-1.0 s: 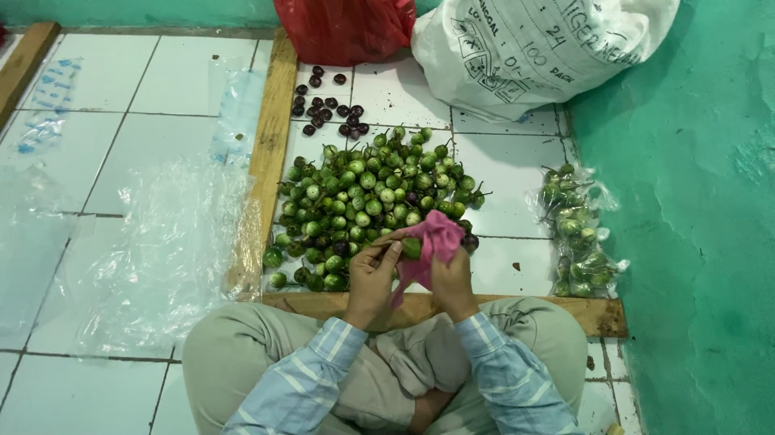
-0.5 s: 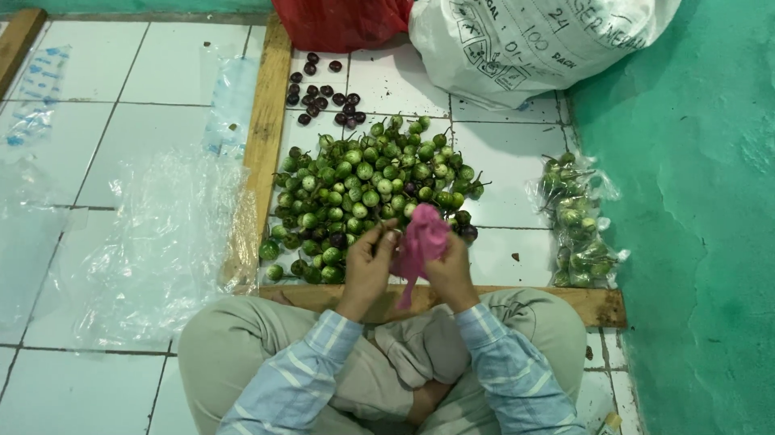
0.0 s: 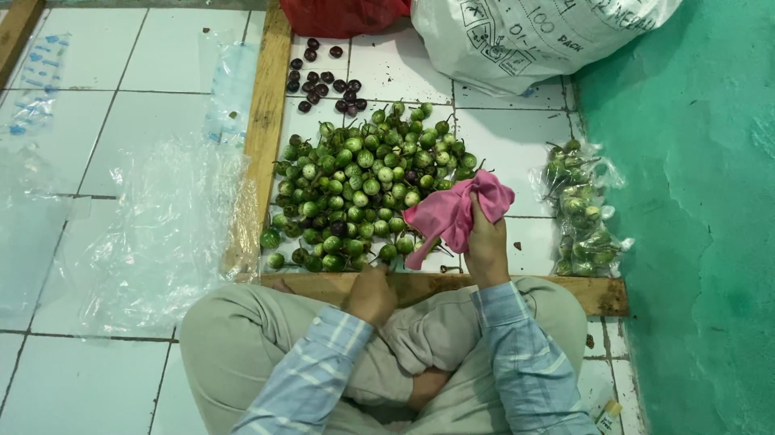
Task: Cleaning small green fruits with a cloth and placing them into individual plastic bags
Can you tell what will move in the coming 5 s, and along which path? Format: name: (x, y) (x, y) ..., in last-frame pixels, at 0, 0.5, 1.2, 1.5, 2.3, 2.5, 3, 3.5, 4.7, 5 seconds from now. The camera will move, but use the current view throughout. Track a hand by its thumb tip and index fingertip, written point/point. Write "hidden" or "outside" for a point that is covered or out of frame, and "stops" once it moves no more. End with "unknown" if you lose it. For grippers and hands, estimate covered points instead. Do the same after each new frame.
pink cloth: (458, 210) (480, 208) (461, 214) (459, 211) (416, 224) (408, 228) (447, 212) (413, 225) (426, 221) (427, 218)
small round green fruit: hidden hidden hidden (377, 227) (376, 218) (376, 216) (375, 210) hidden hidden hidden
left hand: (390, 284)/(384, 278) (392, 293)/(382, 286) (362, 259)/(352, 246) (382, 230)/(372, 215) (404, 250)/(395, 196) (407, 255)/(395, 192) (370, 213)/(370, 197) (405, 231)/(408, 224) (413, 244)/(412, 224) (417, 242)/(415, 220)
right hand: (468, 191)/(467, 186) (496, 184)/(498, 181) (476, 187)/(472, 188) (497, 182)/(477, 189) (395, 241)/(388, 232) (408, 226)/(402, 230) (454, 200)/(452, 196) (409, 226)/(401, 212) (425, 225)/(422, 232) (425, 219)/(424, 236)

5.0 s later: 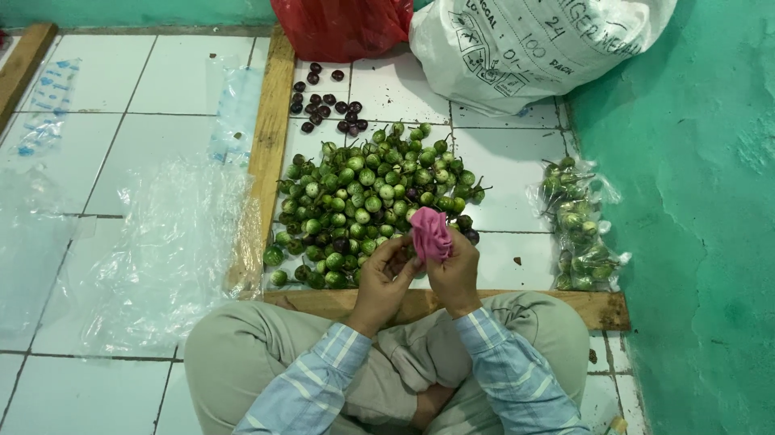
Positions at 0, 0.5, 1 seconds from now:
pink cloth: (430, 234) (414, 240) (412, 242)
left hand: (420, 259)/(418, 237) (406, 246)/(408, 240) (422, 264)/(413, 251)
right hand: (428, 235)/(426, 252) (407, 239)/(411, 237) (400, 250)/(404, 243)

